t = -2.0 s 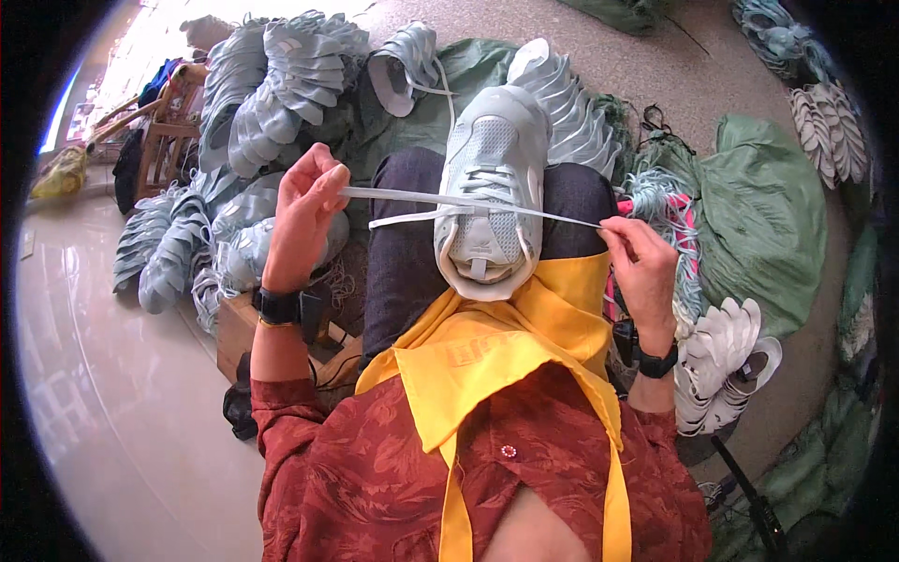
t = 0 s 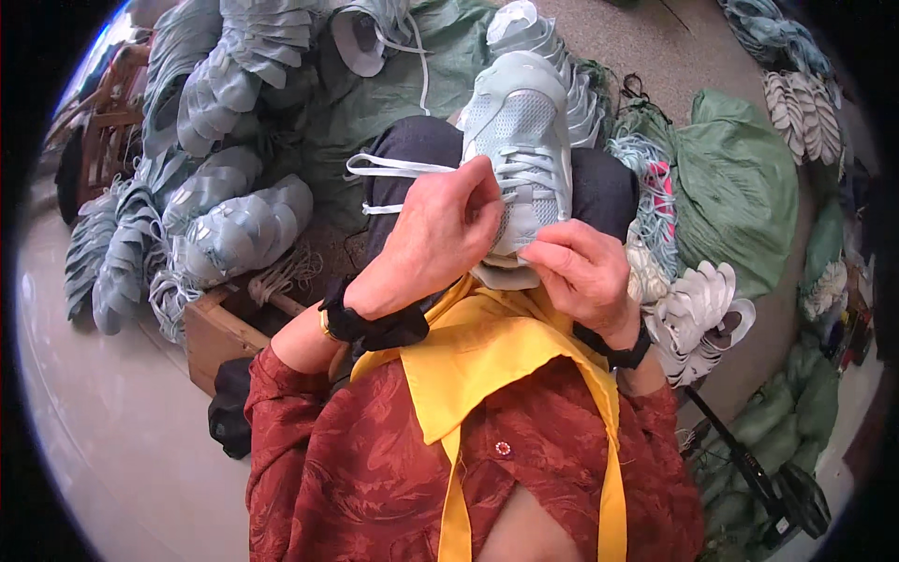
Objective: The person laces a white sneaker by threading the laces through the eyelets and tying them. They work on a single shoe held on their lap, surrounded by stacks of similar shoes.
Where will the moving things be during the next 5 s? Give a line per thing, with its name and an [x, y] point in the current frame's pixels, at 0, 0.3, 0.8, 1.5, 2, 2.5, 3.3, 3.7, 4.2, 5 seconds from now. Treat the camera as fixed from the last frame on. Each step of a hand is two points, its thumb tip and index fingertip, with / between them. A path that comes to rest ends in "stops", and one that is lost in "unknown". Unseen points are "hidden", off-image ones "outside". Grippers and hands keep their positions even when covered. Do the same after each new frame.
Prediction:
pale blue shoelace: [517, 171] [521, 176] [526, 176] [532, 176] [527, 179] [535, 193] [521, 182] stops
left hand: [495, 200]/[486, 198] [491, 200]/[484, 197] [492, 197]/[490, 194] [501, 191]/[504, 190] [506, 189]/[501, 182] [459, 181]/[461, 169] [466, 200]/[465, 193] [461, 204]/[451, 202] [346, 205]/[336, 203] [198, 205]/[189, 207]
right hand: [537, 258]/[532, 250] [537, 260]/[533, 253] [539, 256]/[535, 252] [553, 201]/[554, 194] [545, 197]/[549, 191] [738, 226]/[731, 215] [680, 225]/[686, 207] [583, 210]/[583, 201] [665, 228]/[663, 220] [720, 240]/[718, 231]

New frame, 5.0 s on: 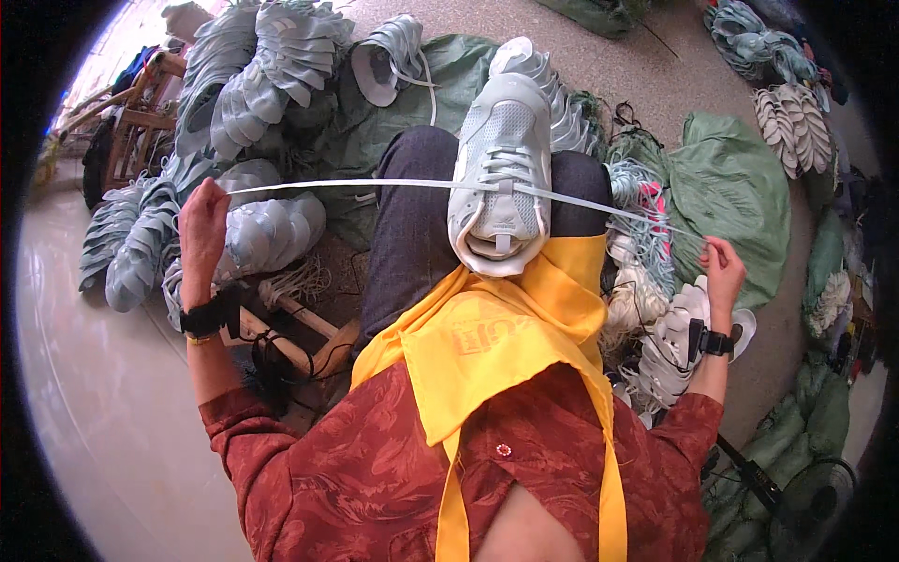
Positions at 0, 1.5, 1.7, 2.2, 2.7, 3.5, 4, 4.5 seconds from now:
pale blue sneaker upper: [501, 171] [501, 171] [504, 172] [504, 173] [504, 173] [508, 175] [517, 163] [521, 157]
pale blue shoelace: [504, 184] [503, 178] [504, 179] [504, 178] [505, 179] [508, 177] [489, 161] [486, 143]
left hand: [225, 195]/[217, 196] [447, 206]/[440, 211] [448, 199]/[442, 203] [447, 198]/[439, 200] [460, 188]/[453, 186] [465, 185]/[454, 183] [453, 185]/[437, 184] [446, 182]/[441, 173]
right hand: [711, 246]/[708, 237] [562, 197]/[560, 189] [557, 191]/[558, 184] [544, 195]/[550, 188] [553, 199]/[555, 189] [540, 213]/[552, 193] [515, 197]/[524, 190] [501, 188]/[506, 178]

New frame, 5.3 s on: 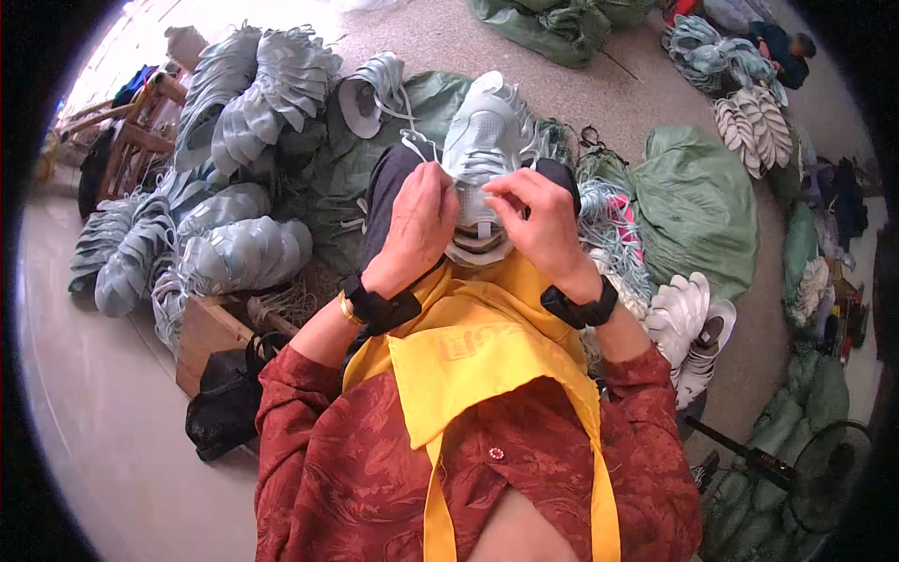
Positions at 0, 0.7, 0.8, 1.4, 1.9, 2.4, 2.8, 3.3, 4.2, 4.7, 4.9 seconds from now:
pale blue sneaker upper: [480, 171] [480, 174] [482, 176] [520, 182] [520, 182] [520, 182] [520, 182] [506, 169] [495, 171] stops
pale blue shoelace: [478, 169] [511, 180] [515, 181] [496, 152] [506, 160] [496, 192] [478, 197] [481, 178] stops
left hand: [450, 191]/[443, 184] [450, 188]/[439, 183] [454, 190]/[441, 187] [488, 199]/[485, 182] [476, 197]/[469, 193] [351, 182]/[347, 192] [359, 202]/[353, 197] [446, 190]/[439, 183] [447, 179]/[445, 173] [455, 181]/[443, 185] [455, 177]/[443, 181]
right hand: [494, 200]/[493, 193] [646, 189]/[647, 194] [670, 184]/[668, 186] [549, 105]/[530, 115] [592, 115]/[572, 124] [655, 208]/[649, 222] [641, 254]/[637, 260] [507, 183]/[520, 180] [526, 175]/[520, 171] [519, 166]/[517, 171] [521, 162]/[518, 169]

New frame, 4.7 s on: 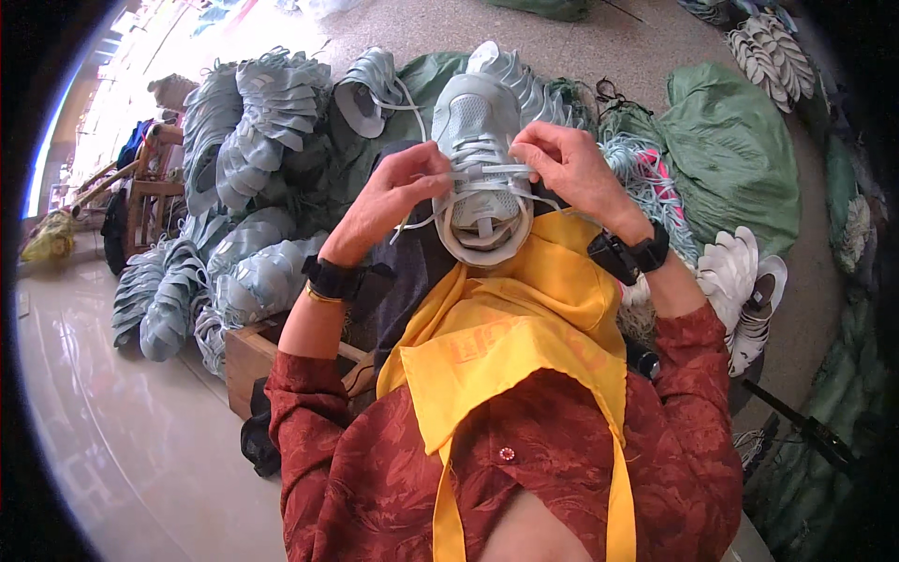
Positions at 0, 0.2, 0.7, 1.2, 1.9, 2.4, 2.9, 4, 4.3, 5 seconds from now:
left hand: [448, 181]/[437, 187] [447, 176]/[436, 182] [446, 173]/[435, 180] [435, 184]/[421, 181] [427, 187]/[419, 181] [426, 181]/[417, 178] [417, 171]/[409, 163] [435, 220]/[425, 208] [413, 218]/[405, 217] [333, 248]/[328, 243]
right hand: [517, 147]/[518, 152] [518, 143]/[519, 150] [518, 147]/[517, 158] [510, 136]/[520, 142] [550, 158]/[553, 154] [543, 210]/[549, 206] [550, 197]/[552, 187] [575, 195]/[577, 190] [590, 195]/[590, 188] [643, 206]/[640, 200]

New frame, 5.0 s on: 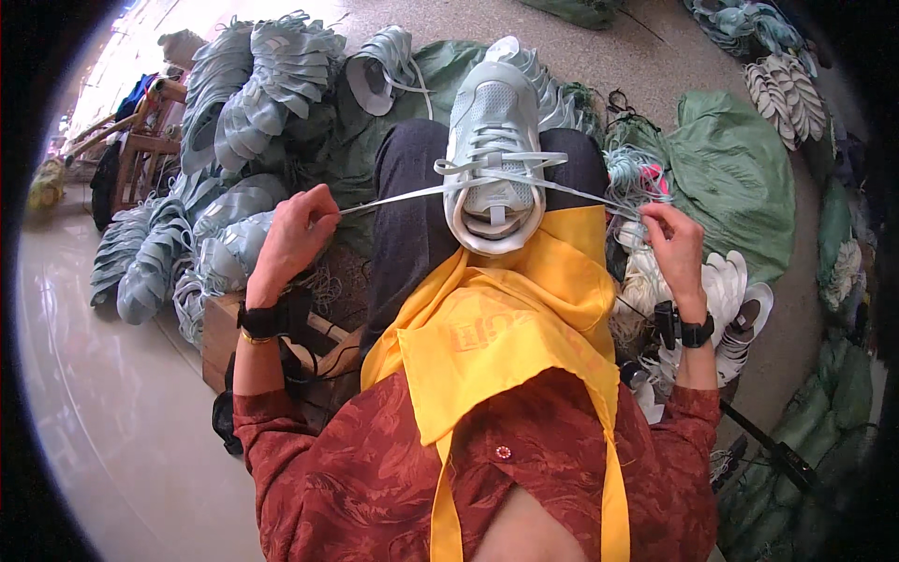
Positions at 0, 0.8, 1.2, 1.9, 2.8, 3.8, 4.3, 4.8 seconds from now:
left hand: [332, 220]/[328, 214] [353, 134]/[348, 140] [449, 217]/[446, 214] [448, 185]/[445, 182] [444, 175]/[440, 171] [455, 180]/[443, 174] [470, 198]/[455, 181] [452, 188]/[448, 179]
right hand: [647, 217]/[645, 211] [617, 123]/[610, 128] [563, 173]/[562, 167] [547, 176]/[555, 175] [557, 191]/[565, 187] [550, 196]/[544, 184] [527, 194]/[531, 189] [473, 189]/[476, 180]

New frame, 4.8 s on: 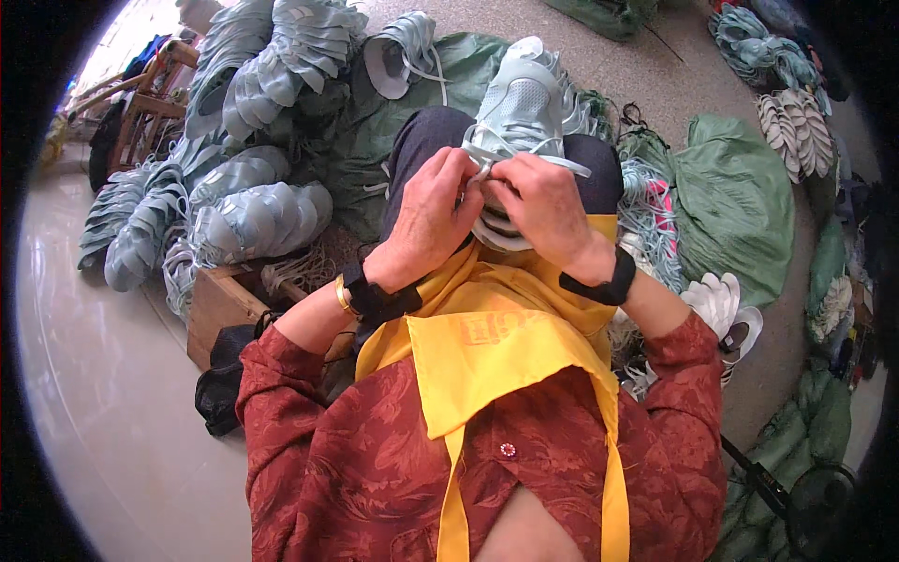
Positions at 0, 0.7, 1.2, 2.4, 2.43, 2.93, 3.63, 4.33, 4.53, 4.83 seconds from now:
pale blue sneaker upper: [517, 143] [520, 155] [520, 156] [519, 143] [516, 139] [452, 104] [447, 66] [518, 122] hidden hidden
pale blue shoelace: [508, 149] [518, 158] [519, 162] [498, 130] [489, 128] [431, 71] [423, 28] [530, 115] hidden hidden
pale blue sneaker upper: hidden hidden hidden hidden hidden [530, 138] [719, 136] [614, 146] [544, 150] [530, 138]
left hand: [473, 181]/[470, 171] [478, 174]/[456, 154] [444, 169]/[439, 164] [484, 219]/[485, 191] [480, 212]/[476, 183] [429, 154]/[409, 132] [436, 120]/[414, 94] [514, 213]/[526, 202] [503, 207]/[505, 190] [484, 171]/[474, 146]
right hand: [494, 184]/[498, 175] [576, 223]/[582, 223] [589, 168]/[592, 172] [579, 137]/[582, 142] [575, 150]/[578, 151] [534, 229]/[542, 210] [774, 216]/[760, 193] [637, 213]/[641, 193] [574, 230]/[586, 202] [549, 237]/[553, 211]

